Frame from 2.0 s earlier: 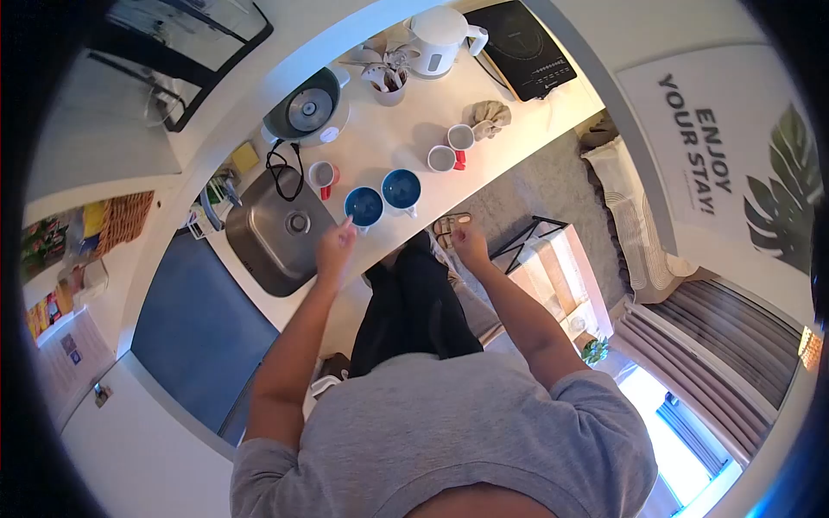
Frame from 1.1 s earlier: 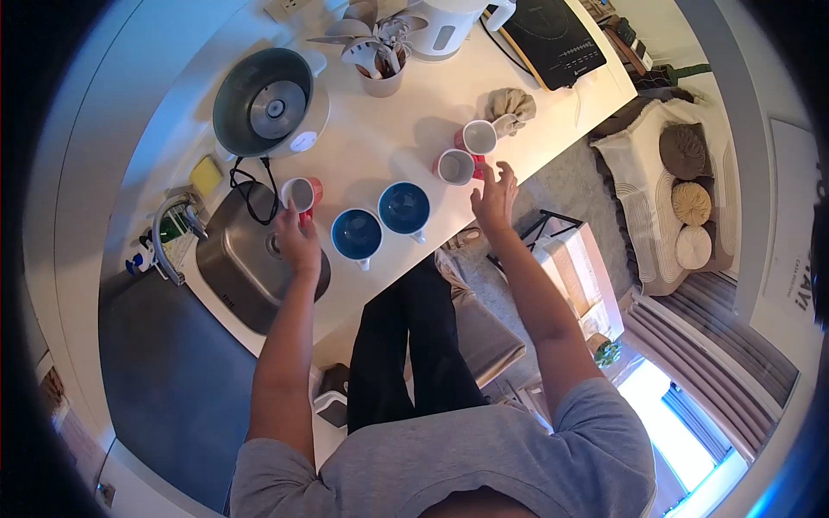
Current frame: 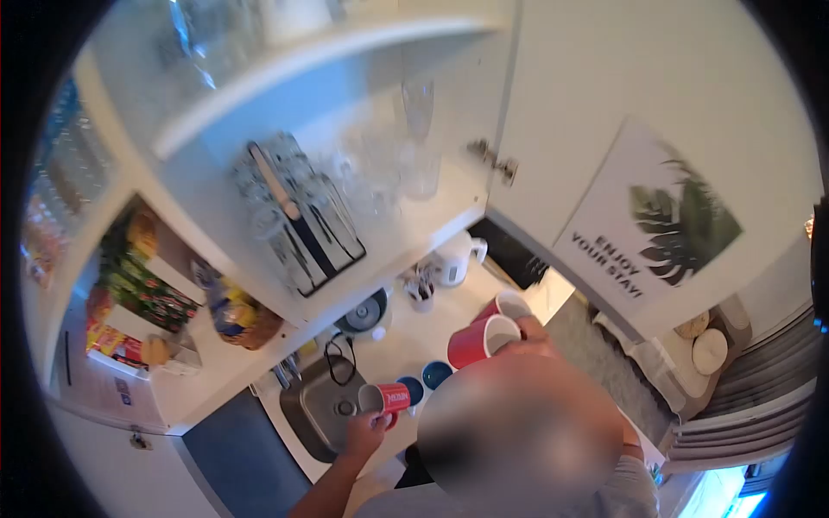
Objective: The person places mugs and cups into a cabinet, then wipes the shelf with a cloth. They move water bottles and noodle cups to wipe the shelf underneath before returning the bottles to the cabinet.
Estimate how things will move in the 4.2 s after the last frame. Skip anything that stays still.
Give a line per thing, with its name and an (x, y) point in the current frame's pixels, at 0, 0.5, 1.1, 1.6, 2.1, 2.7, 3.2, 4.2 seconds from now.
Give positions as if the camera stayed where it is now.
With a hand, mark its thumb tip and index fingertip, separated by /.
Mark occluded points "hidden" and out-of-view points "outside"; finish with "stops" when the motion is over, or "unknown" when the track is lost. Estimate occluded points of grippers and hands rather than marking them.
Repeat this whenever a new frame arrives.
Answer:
red Nescafe mug: (385, 399) (342, 410) (329, 405) (347, 392) (344, 391) (347, 395) (349, 402) (342, 405)
red Nescafe mug: (482, 342) outside outside outside outside outside (420, 1) outside
red Nescafe mug: (505, 310) outside hidden hidden outside outside outside outside
left hand: (388, 416)/(384, 415) (351, 443)/(348, 432) (341, 433)/(336, 425) (357, 421)/(353, 413) (355, 418)/(351, 407) (357, 420)/(353, 411) (358, 426)/(355, 416) (352, 428)/(349, 419)
right hand: (495, 375)/(500, 356) outside outside outside outside outside outside outside

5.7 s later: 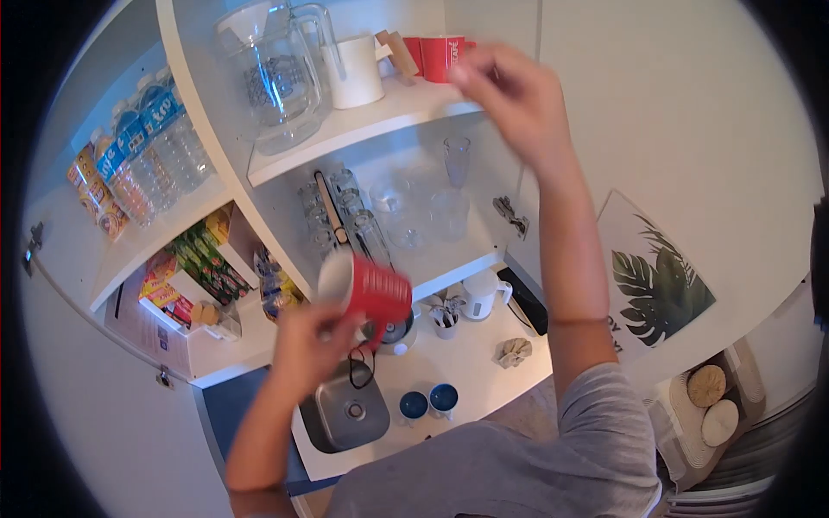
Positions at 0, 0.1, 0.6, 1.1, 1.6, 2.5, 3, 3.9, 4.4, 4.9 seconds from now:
red Nescafe mug: (367, 293) (380, 227) (481, 82) (464, 69) (467, 70) (475, 54) (475, 54) (475, 54) (475, 54) (437, 64)
red Nescafe mug: (443, 60) (443, 60) (443, 60) (443, 60) (443, 60) (443, 60) (443, 60) (417, 54) stops
red Nescafe mug: (412, 57) (412, 57) (412, 57) (412, 57) (412, 57) (414, 59) (406, 58) (389, 68) stops
left hand: (358, 321)/(359, 313) (375, 250)/(371, 250) (493, 46)/(488, 50) (460, 83)/(424, 33) (472, 89)/(439, 45) (408, 106)/(401, 91) (414, 100)/(397, 85) (411, 100)/(391, 87) stops
right hand: (446, 96)/(452, 80) (428, 215)/(446, 184) (500, 61)/(511, 58) (496, 61)/(501, 57) (458, 42)/(476, 48) (411, 45)/(417, 38) (406, 40)/(397, 40) (426, 46)/(427, 32) (421, 15)/(434, 6) (430, 46)/(437, 44)

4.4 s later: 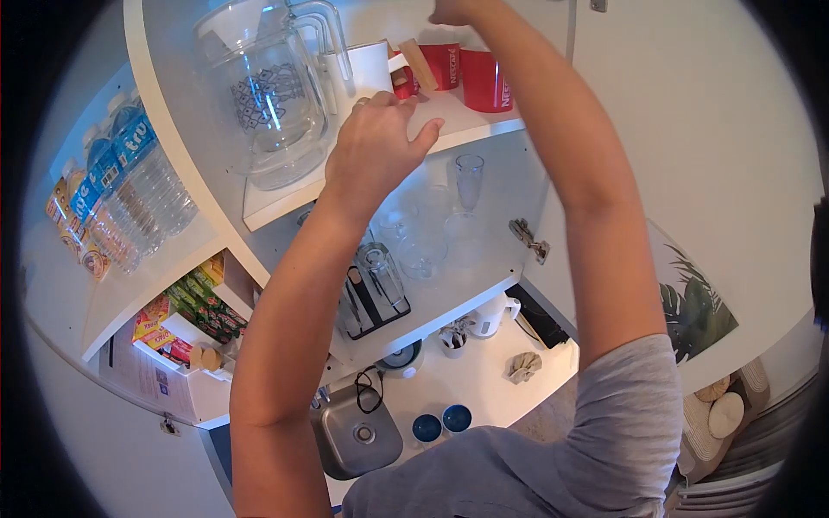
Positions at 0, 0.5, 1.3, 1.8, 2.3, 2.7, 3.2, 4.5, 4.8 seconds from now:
red Nescafe mug: (487, 82) (470, 80) (438, 81) stops
left hand: (436, 123)/(409, 106) (434, 123)/(408, 107) (435, 121)/(407, 111) (426, 118)/(407, 98) (420, 115)/(404, 96) stops
right hand: (429, 21)/(442, 10) (448, 56)/(454, 54) (419, 37)/(425, 39) (376, 40)/(373, 35) (394, 53)/(390, 50) (389, 56)/(390, 55) (402, 37)/(396, 40) unknown

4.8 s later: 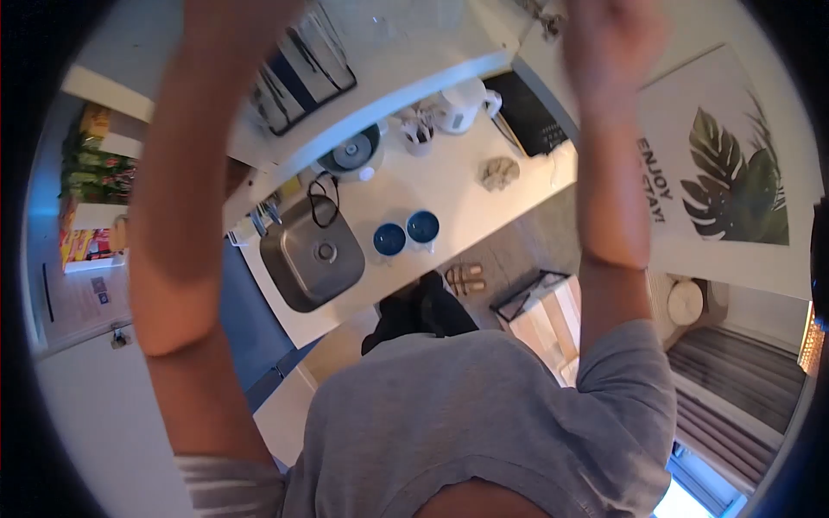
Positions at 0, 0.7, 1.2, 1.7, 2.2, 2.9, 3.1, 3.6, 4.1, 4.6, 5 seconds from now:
white soup cup with blue interior: (422, 228) (423, 229) (478, 230) hidden hidden hidden hidden hidden hidden hidden hidden
right hand: outside (413, 244)/(412, 241) (483, 247)/(483, 242) unknown

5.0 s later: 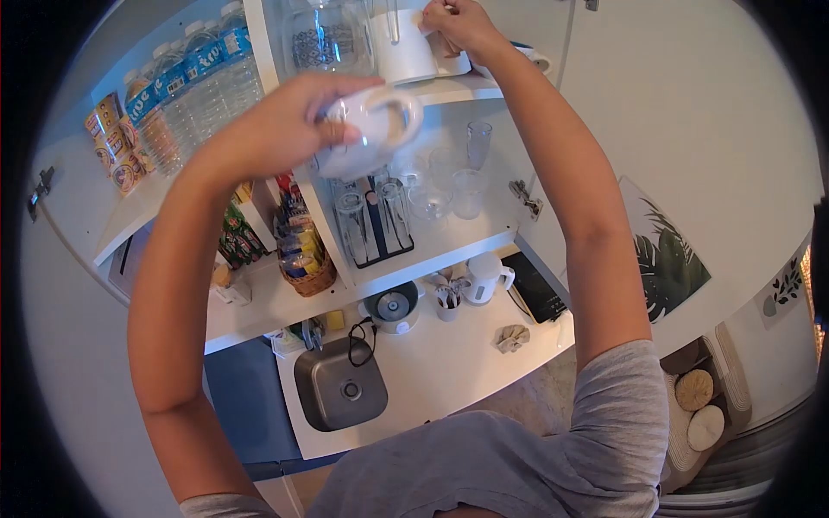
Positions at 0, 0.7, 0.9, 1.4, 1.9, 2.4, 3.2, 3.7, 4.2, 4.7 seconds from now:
red Nescafe mug: (467, 47) (467, 47) (467, 47) hidden hidden hidden (450, 51) (401, 58) (382, 55) (374, 51)
white soup cup with blue interior: (363, 132) (340, 94) (340, 94) (374, 325) (390, 392) (389, 407) (335, 391) (346, 382) (340, 385) (341, 365)
pair of white mugs with wooden handles: (405, 47) (441, 60) (489, 87) (460, 386) (452, 356) stops
left hand: (352, 144)/(383, 91) (357, 43)/(364, 25) (353, 45)/(356, 29) (368, 317)/(372, 271) (390, 403)/(386, 379) (387, 414)/(385, 389) (332, 392)/(322, 369) (342, 385)/(333, 359) (337, 388)/(327, 364) (341, 375)/(334, 347)
right hand: (423, 19)/(422, 18) (452, 10)/(454, 11) (519, 29)/(523, 39) (462, 380)/(464, 373) (447, 369)/(451, 364) (445, 353)/(446, 345) (447, 42)/(454, 34) (382, 47)/(399, 38) (370, 41)/(374, 38) (420, 30)/(424, 22)

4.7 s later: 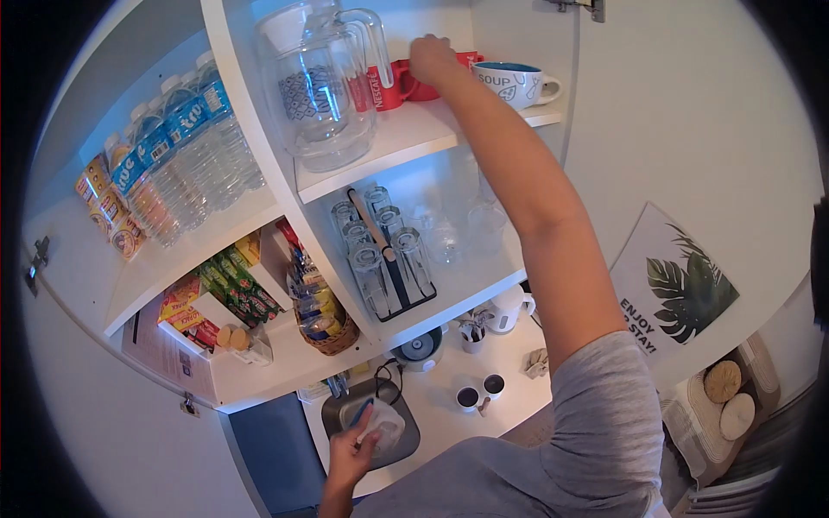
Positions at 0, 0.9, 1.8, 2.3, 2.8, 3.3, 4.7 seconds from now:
white soup cup with blue interior: (376, 425) (379, 395) (373, 401) (378, 401) (380, 407) (363, 405) (498, 87)
white soup cup with blue interior: (509, 85) (509, 85) (509, 85) (509, 85) (509, 85) (505, 89) (619, 170)
left hand: (376, 434)/(366, 408) (383, 407)/(372, 374) (373, 411)/(365, 381) (379, 412)/(368, 381) (379, 417)/(366, 387) (365, 422)/(348, 384) (522, 72)/(518, 53)
right hand: (417, 61)/(419, 51) (400, 63)/(401, 60) (449, 50)/(456, 47) (389, 87)/(395, 60) (389, 78)/(383, 67) (475, 77)/(490, 55) (640, 228)/(653, 212)

